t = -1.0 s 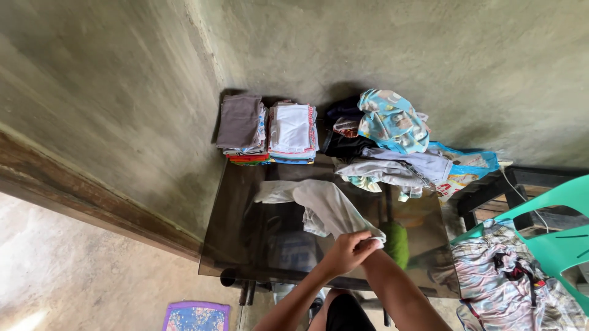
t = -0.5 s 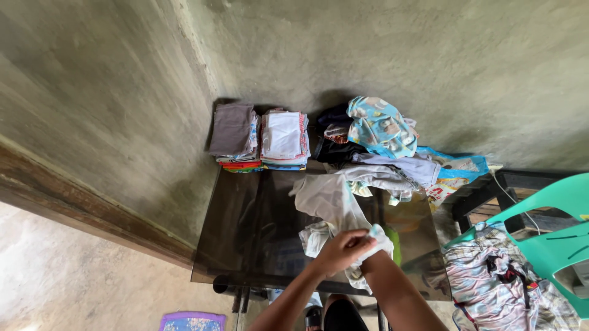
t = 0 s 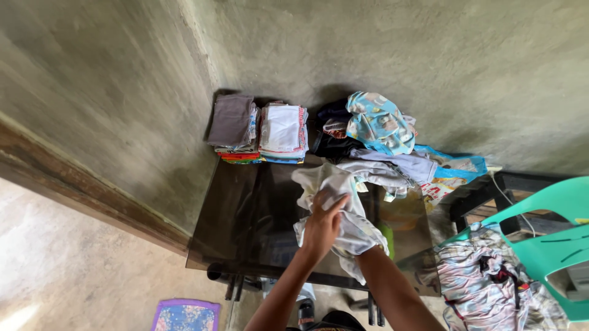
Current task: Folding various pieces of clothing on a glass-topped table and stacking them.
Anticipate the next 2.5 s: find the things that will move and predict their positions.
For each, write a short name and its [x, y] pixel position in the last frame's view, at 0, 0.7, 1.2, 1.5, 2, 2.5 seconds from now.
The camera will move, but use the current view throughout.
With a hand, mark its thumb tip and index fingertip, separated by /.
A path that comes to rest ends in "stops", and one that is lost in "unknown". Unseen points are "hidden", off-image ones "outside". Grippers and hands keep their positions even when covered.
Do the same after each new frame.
white cloth with faded pastel print: [342, 215] [333, 220] [316, 210] [327, 189] [313, 209] [318, 210]
left hand: [339, 211]/[347, 193] [329, 207]/[326, 206] [289, 179]/[294, 184] [306, 208]/[316, 216] [258, 193]/[266, 191] [222, 191]/[231, 194]
right hand: [334, 197]/[330, 186] [314, 202]/[309, 188] [317, 198]/[314, 190] [339, 173]/[328, 167] [349, 201]/[342, 200] [430, 189]/[422, 189]

